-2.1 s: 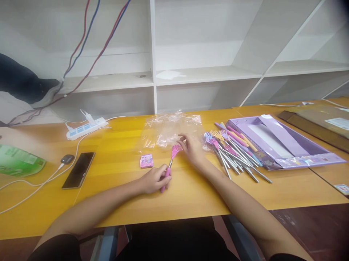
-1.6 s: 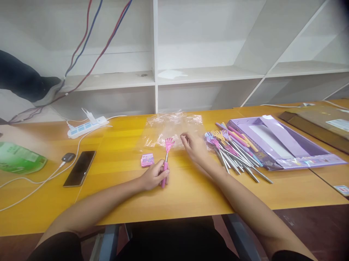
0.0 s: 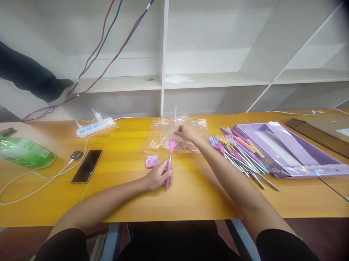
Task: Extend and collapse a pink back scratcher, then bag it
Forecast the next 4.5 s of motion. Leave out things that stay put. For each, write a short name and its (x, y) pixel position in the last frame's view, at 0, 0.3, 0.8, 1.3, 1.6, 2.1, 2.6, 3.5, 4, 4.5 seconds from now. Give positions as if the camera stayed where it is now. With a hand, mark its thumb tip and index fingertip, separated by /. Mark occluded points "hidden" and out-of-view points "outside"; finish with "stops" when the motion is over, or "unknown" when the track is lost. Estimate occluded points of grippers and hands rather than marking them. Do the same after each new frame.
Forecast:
pink back scratcher: (170, 163) (159, 155) (164, 153) (174, 158) (206, 138) (180, 163) stops
clear plastic sleeve bag: (176, 122) (180, 116) (154, 136) (163, 140) (139, 129) (137, 137) (144, 145) (150, 145) (153, 147) (153, 144)
left hand: (174, 170)/(169, 173) (163, 160)/(162, 165) (174, 166)/(168, 161) (179, 175)/(175, 167) (170, 157)/(164, 157) (160, 144)/(155, 145) (162, 146)/(162, 144) (162, 147)/(162, 142) (164, 146)/(164, 144) (164, 147)/(161, 142)
right hand: (175, 133)/(179, 135) (178, 130)/(184, 134) (169, 160)/(172, 160) (175, 152)/(174, 160) (210, 136)/(198, 144) (174, 158)/(179, 169) (175, 156)/(183, 168) (174, 155)/(179, 168) (175, 157)/(170, 163) (175, 157)/(168, 165)

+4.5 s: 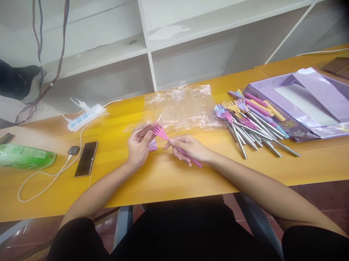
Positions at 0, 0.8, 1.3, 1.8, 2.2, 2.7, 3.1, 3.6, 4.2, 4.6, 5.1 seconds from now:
pink back scratcher: (177, 146) (179, 148) (180, 145) (179, 146) (179, 145) (184, 138) (183, 140) (187, 147) (189, 149) (185, 149) (165, 137)
clear plastic sleeve bag: (140, 130) (140, 128) (143, 129) (143, 130) (142, 130) (151, 136) (154, 138) (136, 134) (137, 134) (142, 134) (137, 126)
left hand: (152, 132)/(150, 125) (148, 129)/(149, 123) (153, 131)/(152, 124) (153, 131)/(153, 124) (152, 128)/(149, 125) (164, 137)/(158, 138) (168, 155)/(166, 135) (161, 144)/(155, 128) (162, 148)/(157, 130) (166, 149)/(164, 133) (149, 127)/(147, 123)
right hand: (168, 140)/(163, 149) (169, 140)/(164, 150) (170, 137)/(165, 142) (170, 138)/(164, 145) (171, 138)/(168, 145) (167, 143)/(169, 138) (168, 141)/(172, 143) (177, 139)/(188, 152) (176, 144)/(190, 156) (175, 144)/(183, 159) (173, 147)/(174, 147)

